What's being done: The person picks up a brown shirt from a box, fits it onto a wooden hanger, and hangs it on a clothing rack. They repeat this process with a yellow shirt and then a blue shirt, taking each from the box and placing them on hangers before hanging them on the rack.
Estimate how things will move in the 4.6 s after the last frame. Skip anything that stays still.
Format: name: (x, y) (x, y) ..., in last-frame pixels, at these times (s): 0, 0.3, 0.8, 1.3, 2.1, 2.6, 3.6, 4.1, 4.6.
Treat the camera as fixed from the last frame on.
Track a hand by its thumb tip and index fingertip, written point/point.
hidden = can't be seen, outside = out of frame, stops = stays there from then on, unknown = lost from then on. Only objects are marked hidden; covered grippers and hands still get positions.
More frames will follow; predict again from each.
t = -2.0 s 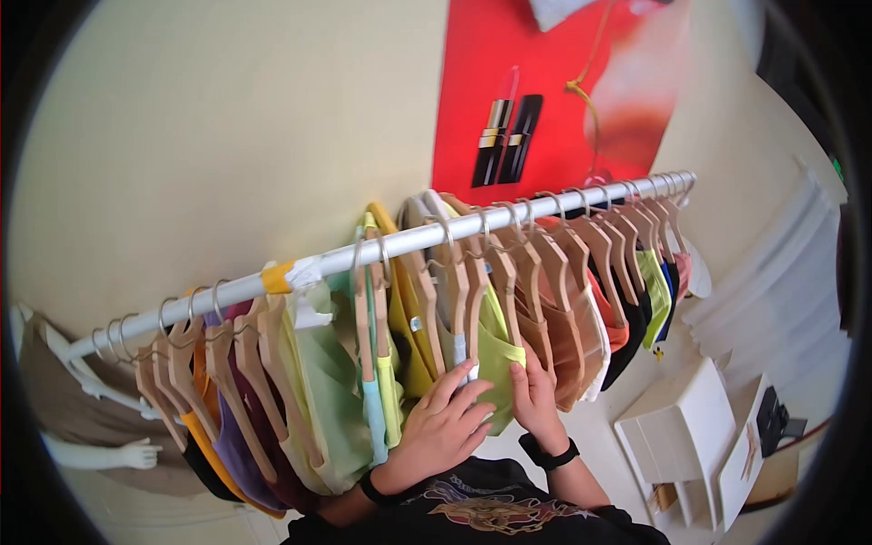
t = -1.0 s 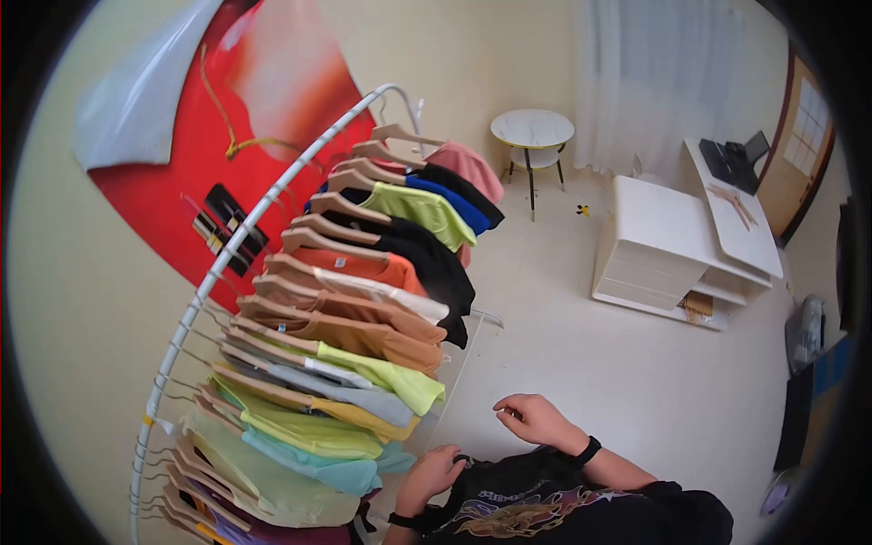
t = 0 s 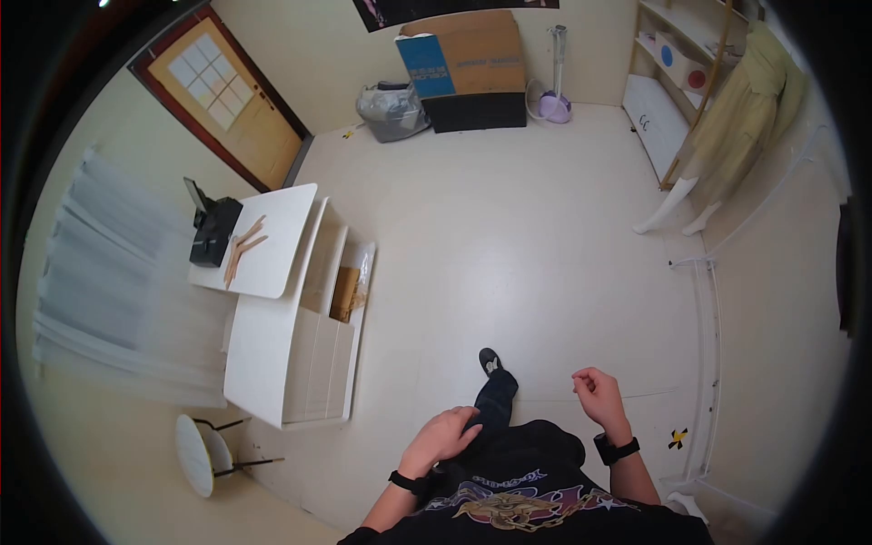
left hand: (478, 426)/(474, 413) (462, 342)/(460, 332) (423, 289)/(420, 285) (424, 188)/(419, 193) (461, 104)/(461, 108) (445, 66)/(443, 70) (443, 30)/(441, 28) (455, 38)/(452, 40) (471, 42)/(467, 48)
right hand: (577, 378)/(574, 377) (516, 297)/(515, 297) (474, 213)/(473, 214) (452, 132)/(452, 135) (498, 91)/(499, 94) (475, 46)/(475, 48) (494, 31)/(497, 32) (492, 26)/(494, 26) (490, 23)/(495, 25)

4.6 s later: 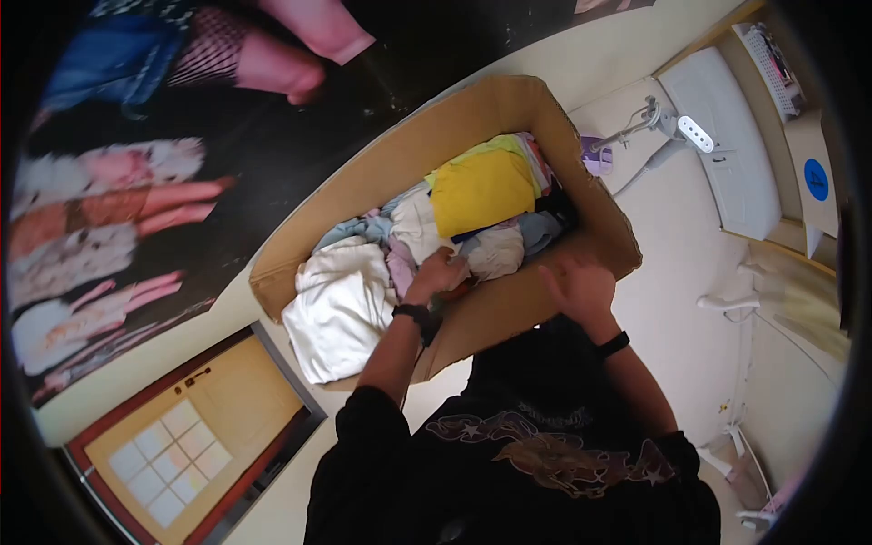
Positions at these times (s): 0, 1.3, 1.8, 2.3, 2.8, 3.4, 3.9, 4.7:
yellow shirt: (482, 191) (477, 195) (472, 221) (526, 248) (514, 368) (464, 514) (450, 538) outside
left hand: (462, 257)/(448, 252) (454, 227)/(451, 233) (446, 237)/(451, 247) (533, 335)/(535, 334) (536, 453)/(505, 440) (459, 531)/(453, 518) outside/(484, 543) outside
right hand: (542, 270)/(561, 270) (551, 261)/(566, 267) (546, 259)/(561, 267) (583, 227)/(549, 228) (516, 376)/(477, 367) (474, 522)/(461, 513) outside/(443, 541) outside

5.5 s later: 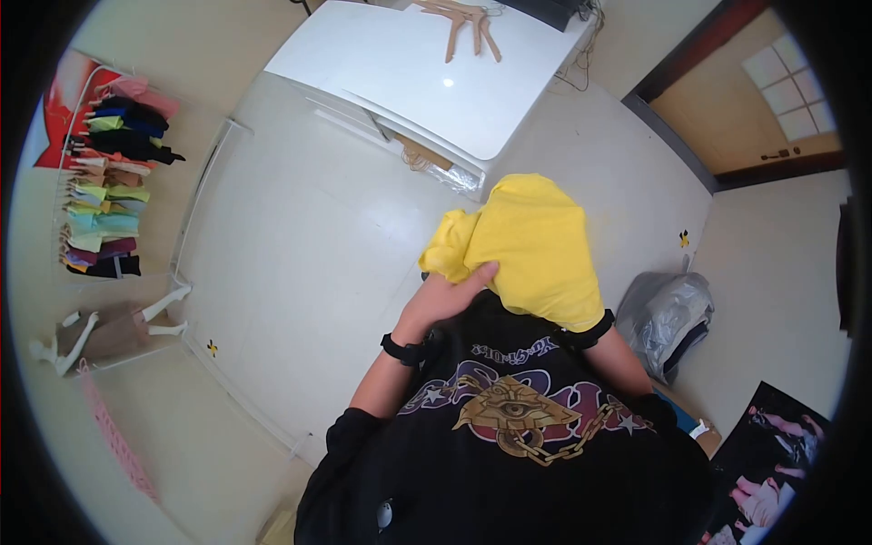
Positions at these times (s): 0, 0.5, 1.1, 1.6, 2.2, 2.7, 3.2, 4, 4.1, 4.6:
yellow shirt: (529, 248) (396, 192) (256, 119) (236, 114) (257, 57) (231, 92) (241, 77) (272, 55) (272, 53) (243, 69)
wooden hanger: (455, 19) (455, 19) (455, 19) (455, 19) (455, 19) (455, 19) (455, 19) (460, 24) (454, 23) outside
left hand: (498, 276)/(494, 235) (277, 216)/(301, 196) (180, 161)/(205, 131) (174, 131)/(195, 104) (252, 88)/(248, 58) (224, 92)/(223, 84) (227, 92)/(220, 86) (254, 68)/(246, 67) (256, 66)/(247, 65) (230, 87)/(219, 88)
right hand: (515, 243)/(529, 203) (475, 160)/(480, 137) (346, 55)/(340, 41) (314, 109)/(305, 106) (240, 89)/(235, 90) (247, 92)/(247, 78) (268, 52)/(268, 61) (456, 56)/(466, 54) (448, 54)/(452, 59) (361, 13)/(363, 19)

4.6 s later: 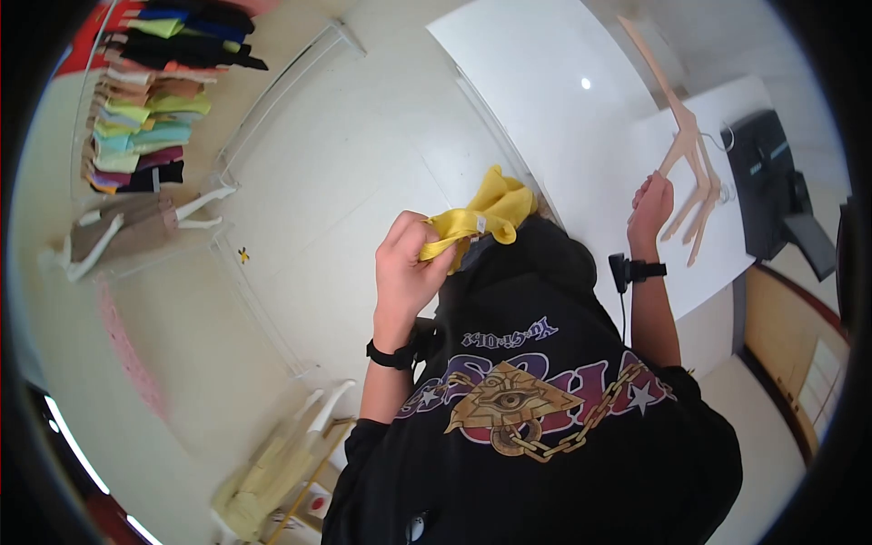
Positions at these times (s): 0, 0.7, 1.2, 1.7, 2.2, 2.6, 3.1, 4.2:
yellow shirt: (484, 218) (322, 333) (300, 340) (239, 305) (209, 281) (198, 280) (182, 288) (151, 214)
wooden hanger: (683, 131) (323, 232) (271, 266) (235, 255) (213, 241) (222, 248) (200, 264) (149, 209)
left hand: (448, 241)/(428, 239) (333, 332)/(313, 344) (298, 343)/(286, 358) (231, 314)/(222, 331) (206, 290)/(199, 301) (188, 296)/(182, 301) (178, 303)/(172, 306) (143, 235)/(140, 235)
right hand: (655, 172)/(649, 183) (330, 313)/(324, 309) (302, 317)/(299, 318) (248, 277)/(246, 281) (217, 250)/(215, 254) (218, 250)/(214, 249) (195, 267)/(194, 264) (167, 206)/(166, 202)

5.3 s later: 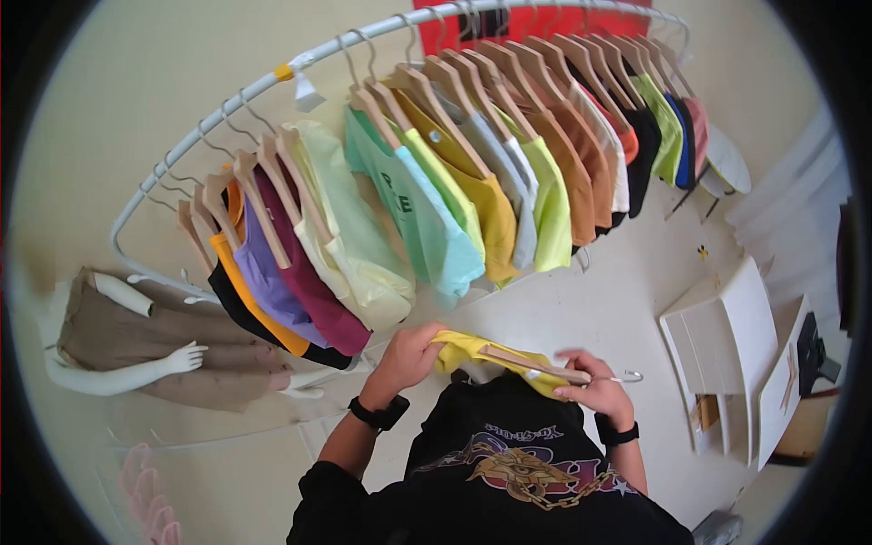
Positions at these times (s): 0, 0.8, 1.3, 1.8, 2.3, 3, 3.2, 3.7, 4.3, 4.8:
yellow shirt: (493, 357) (435, 320) (456, 337) (416, 272) (370, 211) outside stops
wooden hanger: (542, 368) (452, 344) (440, 308) (390, 163) (348, 108) (374, 121) (374, 121) hidden hidden hidden
left hand: (445, 343)/(445, 334) (409, 307)/(395, 289) (398, 271)/(387, 263) (401, 324)/(358, 296) (402, 385)/(371, 362) (522, 360)/(524, 352) (583, 388)/(583, 379) (671, 443)/(668, 437) (693, 525)/(689, 526) outside
right hand: (554, 390)/(557, 362) (504, 378)/(466, 334) (518, 375)/(521, 373) (475, 302)/(451, 279) (393, 234)/(380, 226) (598, 354)/(592, 354) (621, 374)/(615, 372) (706, 454)/(701, 453) outside outside

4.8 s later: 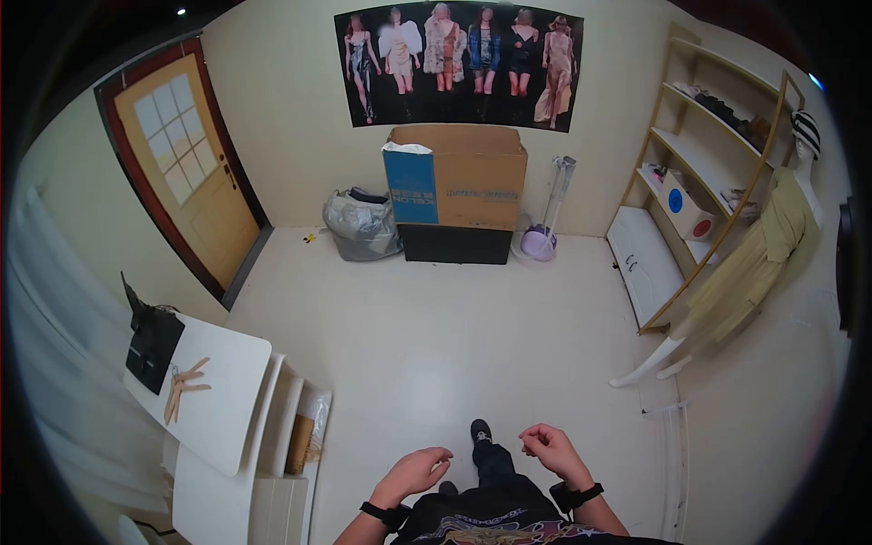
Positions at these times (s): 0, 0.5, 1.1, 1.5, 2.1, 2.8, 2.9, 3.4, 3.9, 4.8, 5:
blue shirt: hidden hidden hidden (480, 171) (480, 171) (474, 190) (472, 190) (471, 177) (448, 124) (387, 224) (353, 241)
left hand: (449, 464)/(449, 456) (456, 339)/(453, 339) (506, 248)/(505, 250) (510, 181)/(512, 182) (463, 151)/(461, 139) (452, 159)/(453, 161) (451, 161)/(452, 164) (452, 162)/(452, 163) (443, 133)/(443, 138) (404, 221)/(385, 245) (385, 217)/(351, 261)
right hand: (525, 437)/(521, 438) (490, 298)/(487, 301) (546, 251)/(541, 255) (527, 179)/(525, 181) (491, 132)/(489, 132) (474, 185)/(474, 180) (471, 186)/(472, 182) (470, 175)/(467, 177) (461, 129)/(449, 123) (380, 215)/(386, 229) (338, 234)/(354, 248)

